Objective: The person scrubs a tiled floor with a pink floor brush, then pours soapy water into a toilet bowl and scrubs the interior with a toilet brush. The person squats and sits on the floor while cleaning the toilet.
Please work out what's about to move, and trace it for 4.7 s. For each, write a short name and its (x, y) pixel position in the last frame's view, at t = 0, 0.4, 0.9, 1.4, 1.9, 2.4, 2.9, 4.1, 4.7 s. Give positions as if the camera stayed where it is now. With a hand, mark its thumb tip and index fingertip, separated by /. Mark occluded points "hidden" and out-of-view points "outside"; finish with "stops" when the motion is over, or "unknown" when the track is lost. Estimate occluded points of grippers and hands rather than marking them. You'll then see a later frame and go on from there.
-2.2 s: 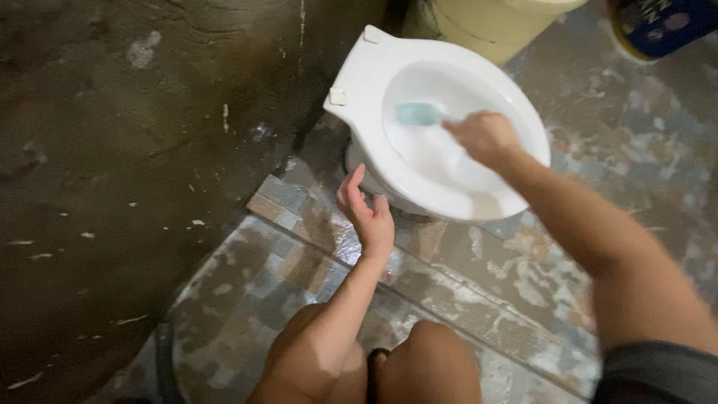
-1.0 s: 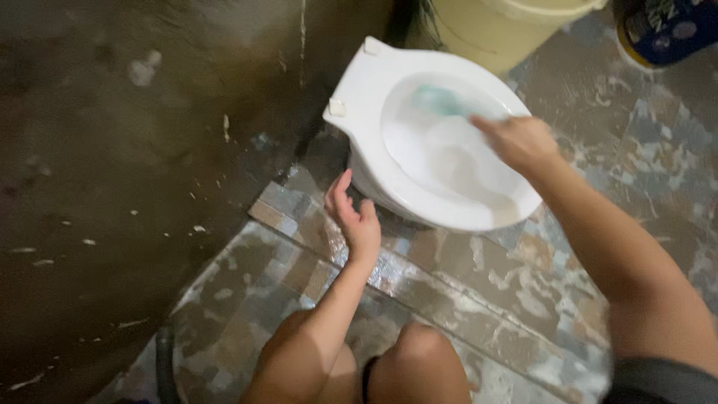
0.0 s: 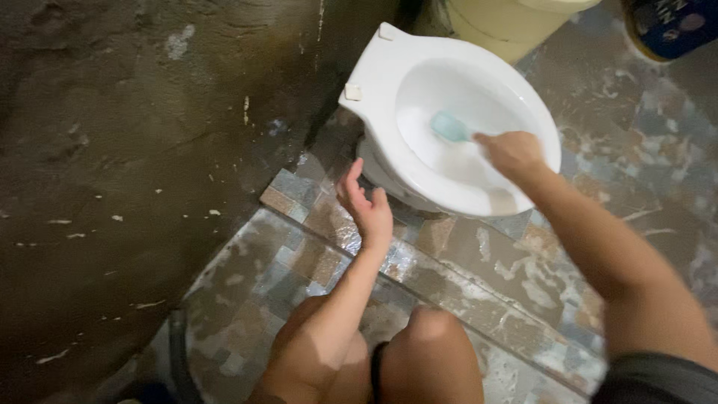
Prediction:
teal toilet brush: (460, 131) (461, 137) (450, 154) (440, 161) (399, 162) (384, 180) (372, 159) (402, 208) (402, 205)
left hand: (375, 191)/(357, 160) (366, 187)/(347, 157) (377, 181)/(360, 151) (366, 171)/(346, 146) (323, 166)/(292, 144) (319, 233)/(301, 201) (295, 250)/(279, 216) (356, 172)/(340, 142) (360, 177)/(346, 146)
right hand: (489, 140)/(501, 145) (493, 149)/(489, 145) (503, 174)/(495, 172) (467, 210)/(470, 193) (419, 204)/(425, 178) (393, 213)/(400, 208) (378, 180)/(382, 186) (420, 247)/(428, 245) (410, 241)/(411, 242)

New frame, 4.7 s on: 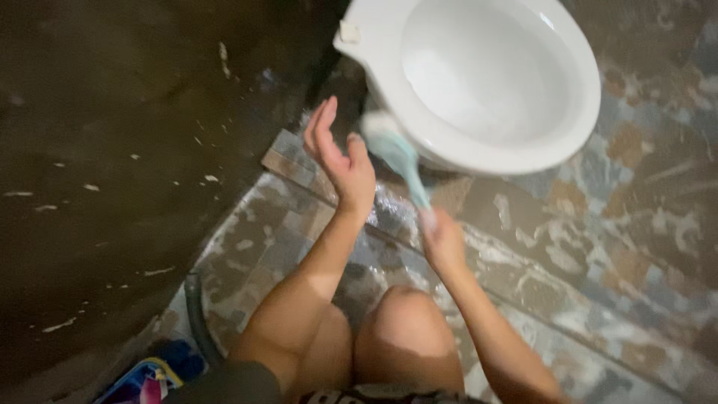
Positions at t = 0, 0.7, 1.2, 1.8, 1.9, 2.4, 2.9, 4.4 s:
teal toilet brush: (408, 169) (523, 233) (400, 164) (376, 143) (390, 160) (393, 157) (365, 137) (354, 84)
left hand: (354, 138)/(336, 102) (409, 156)/(407, 120) (386, 149)/(374, 112) (383, 144)/(367, 105) (387, 145)/(372, 106) (404, 153)/(393, 114) (371, 151)/(349, 111) (266, 214)/(238, 179)
right hand: (416, 210)/(419, 210) (519, 267)/(513, 277) (426, 186)/(427, 181) (388, 161)/(400, 151) (409, 174)/(422, 170) (408, 164)/(424, 174) (386, 155)/(392, 143) (344, 111)/(351, 109)

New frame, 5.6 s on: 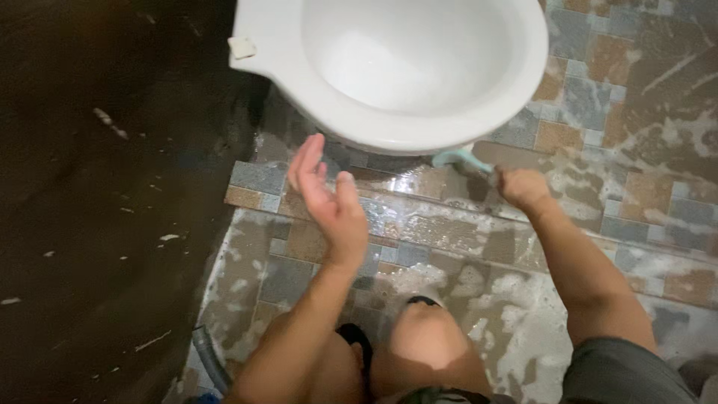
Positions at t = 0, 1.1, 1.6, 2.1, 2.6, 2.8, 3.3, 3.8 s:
teal toilet brush: (466, 158) (458, 162) (454, 166) (449, 170) (443, 168) (453, 160) (481, 139) (508, 149)
left hand: (346, 176)/(321, 137) (369, 167)/(346, 130) (350, 178)/(319, 140) (355, 167)/(330, 129) (358, 169)/(336, 130) (365, 168)/(347, 130) (371, 168)/(355, 130) (378, 178)/(361, 138)
right hand: (476, 170)/(487, 189) (465, 176)/(470, 178) (404, 170)/(414, 169) (454, 188)/(441, 197) (456, 171)/(448, 164) (482, 123)/(465, 125) (496, 135)/(472, 130) (518, 185)/(495, 173)

